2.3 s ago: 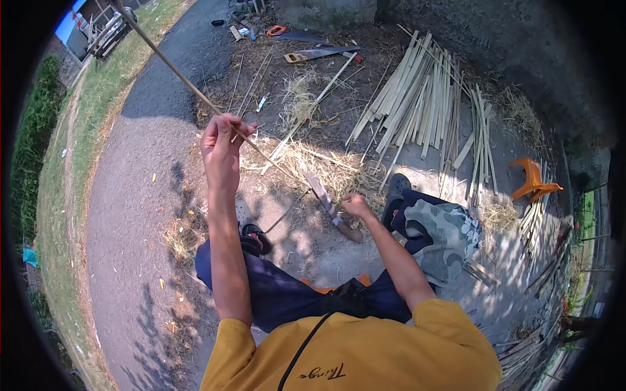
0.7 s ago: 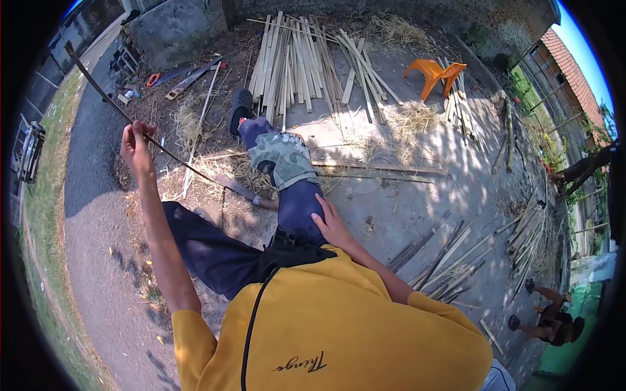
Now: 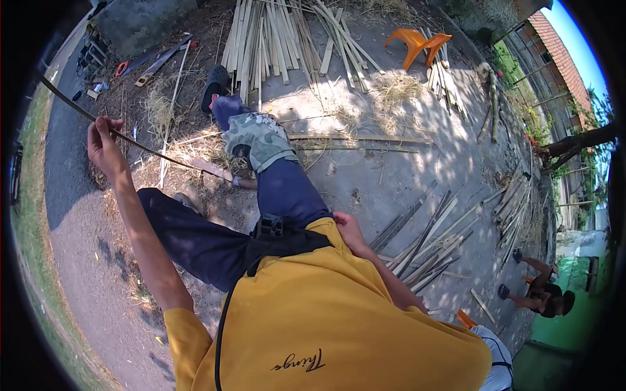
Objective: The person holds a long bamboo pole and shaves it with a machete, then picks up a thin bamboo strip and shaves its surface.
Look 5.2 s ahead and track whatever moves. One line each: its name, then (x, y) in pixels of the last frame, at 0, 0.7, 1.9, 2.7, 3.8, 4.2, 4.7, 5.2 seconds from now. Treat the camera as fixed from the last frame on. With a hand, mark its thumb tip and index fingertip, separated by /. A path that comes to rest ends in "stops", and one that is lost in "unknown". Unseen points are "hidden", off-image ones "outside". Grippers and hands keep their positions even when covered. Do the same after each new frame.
right hand: (328, 221)/(324, 218) (324, 222)/(318, 219) (313, 228)/(310, 224) (310, 218)/(310, 218) (327, 219)/(328, 218) (332, 219)/(331, 216) (330, 220)/(326, 218) (337, 222)/(332, 218)

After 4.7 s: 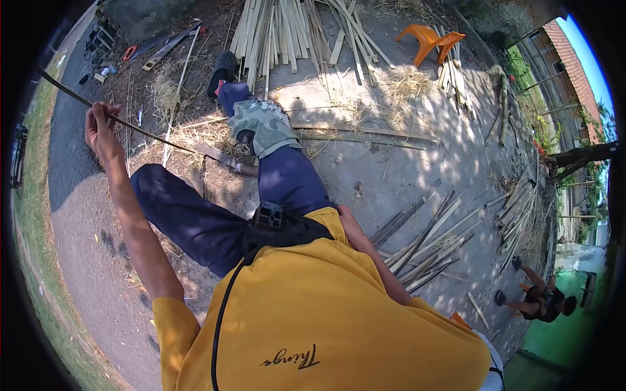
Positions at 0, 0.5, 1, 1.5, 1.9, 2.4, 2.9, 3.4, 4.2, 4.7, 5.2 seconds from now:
long thin bamboo stick: (112, 117) (113, 118) (114, 117) (116, 118) (115, 121) (113, 123) (113, 124) (113, 124) (113, 128) stops
blue cigarette pack: hidden hidden (351, 218) (364, 215) stops
left hand: (96, 102)/(105, 102) (95, 105)/(105, 103) (95, 104)/(104, 101) (95, 105)/(105, 102) (92, 109)/(102, 107) (92, 109)/(100, 109) (90, 112)/(99, 109) (91, 114)/(99, 110) (89, 116)/(97, 113) (87, 121)/(96, 118) (88, 123)/(95, 118)
right hand: (329, 211)/(325, 209) (336, 213)/(332, 209) (357, 209)/(351, 215) (375, 227)/(372, 231) (329, 208)/(329, 205) (330, 212)/(327, 203) (322, 209)/(321, 200) (323, 209)/(321, 201) (318, 208)/(314, 200) (332, 215)/(327, 207) (368, 209)/(366, 197)

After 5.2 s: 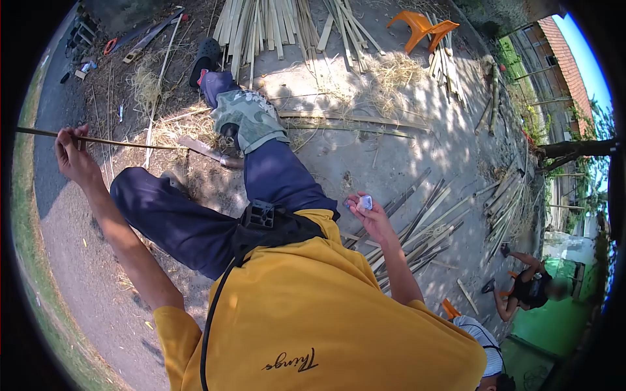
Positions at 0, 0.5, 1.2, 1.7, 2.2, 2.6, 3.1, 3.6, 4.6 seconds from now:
long thin bamboo stick: (88, 140) (95, 145) (96, 152) (94, 161) (90, 163) (97, 159) (106, 156) (115, 153) (85, 151)
small lighter: (365, 202) (445, 227) (465, 255) (464, 259) (463, 246) (459, 249) (445, 256) (429, 263) hidden
left hand: (63, 134)/(70, 127) (64, 143)/(70, 137) (62, 162)/(71, 153) (59, 178)/(68, 167) (58, 180)/(66, 169) (61, 166)/(68, 157) unknown
right hand: (361, 205)/(358, 192) (444, 220)/(445, 218) (473, 248)/(470, 249) (471, 255)/(469, 254) (471, 237)/(466, 236) (467, 243)/(468, 242) unknown

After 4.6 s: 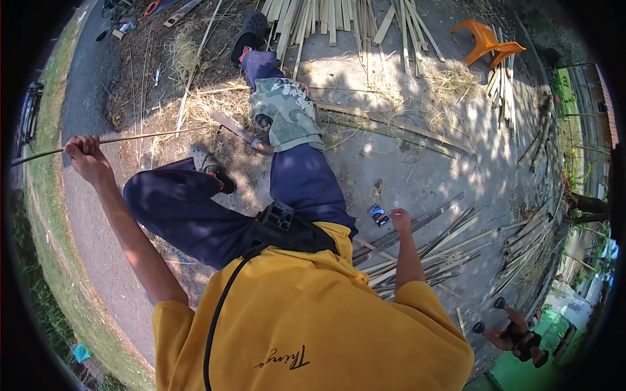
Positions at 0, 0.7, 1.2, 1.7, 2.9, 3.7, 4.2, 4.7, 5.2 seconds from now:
long thin bamboo stick: (103, 142) (100, 142) (70, 190) (80, 223) (78, 201) (77, 188) (85, 185) stops
blue cigarette pack: (378, 215) (380, 207) (351, 77) (96, 9) (95, 42) stops
left hand: (66, 142)/(80, 140) (65, 143)/(80, 141) (75, 183)/(89, 177) (80, 215)/(94, 205) (82, 199)/(96, 190) (79, 187)/(94, 180) stops
right hand: (388, 212)/(393, 209) (376, 209)/(386, 202) (348, 71)/(350, 76) (113, 4)/(118, 6) (352, 126)/(349, 119) (359, 223)/(355, 220) (345, 210)/(345, 200) (346, 186)/(341, 190) (345, 187)/(339, 191)

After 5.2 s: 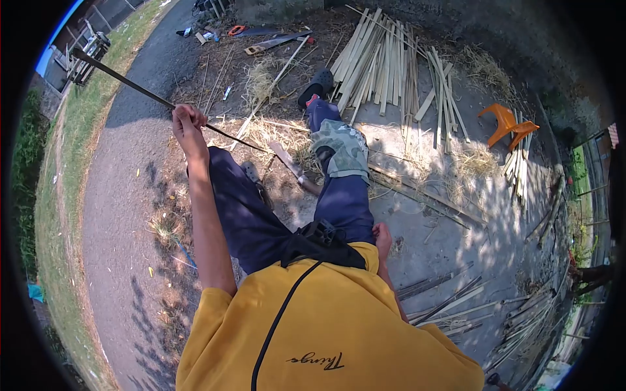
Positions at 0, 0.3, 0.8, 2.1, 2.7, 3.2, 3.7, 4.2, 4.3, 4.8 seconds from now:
long thin bamboo stick: (186, 113) (185, 109) (163, 94) (167, 63) (151, 116) (153, 113) (156, 110) (150, 117) stops
machete: (292, 167) (292, 167) (290, 164) (288, 124) (223, 145) (232, 146) (248, 154) (230, 150) (249, 156) (229, 149)
left hand: (178, 105)/(191, 112) (175, 98)/(189, 104) (157, 80)/(180, 86) (162, 47)/(187, 68) (128, 111)/(152, 120) (129, 111)/(153, 123) (131, 106)/(154, 121) (124, 114)/(147, 125) (126, 114)/(148, 126) (120, 111)/(142, 121)
right hand: (379, 224)/(373, 227) (386, 239)/(382, 233) (304, 182)/(308, 174) (287, 154)/(293, 156) (245, 172)/(247, 166) (254, 176)/(256, 175) (266, 183)/(269, 181) (256, 182)/(260, 180) (267, 183)/(268, 181) (257, 179)/(262, 175)

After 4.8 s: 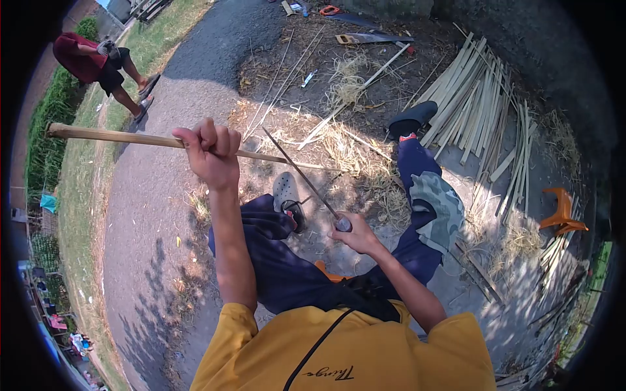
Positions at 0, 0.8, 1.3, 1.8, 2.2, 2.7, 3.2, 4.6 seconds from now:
long thin bamboo stick: (210, 149) (263, 113) (298, 130) (295, 107) (325, 121) (329, 127) (319, 143) (379, 211)
machete: (311, 188) (494, 284) (440, 310) (438, 304) (438, 304) hidden hidden (504, 304)
orange plastic stool: (330, 274) hidden hidden hidden hidden (350, 283) (369, 283) (366, 278)
left hand: (170, 131)/(204, 148) (256, 61)/(277, 107) (278, 54)/(294, 100) (287, 45)/(301, 96) (291, 34)/(300, 75) (259, 44)/(244, 69) (226, 87)/(216, 109) (347, 187)/(367, 209)
right hand: (333, 230)/(339, 227) (467, 292)/(468, 294) (421, 316)/(422, 317) (401, 308)/(407, 309) (380, 320)/(384, 320) (395, 339)/(396, 341) (410, 320)/(414, 321) (480, 314)/(478, 318)

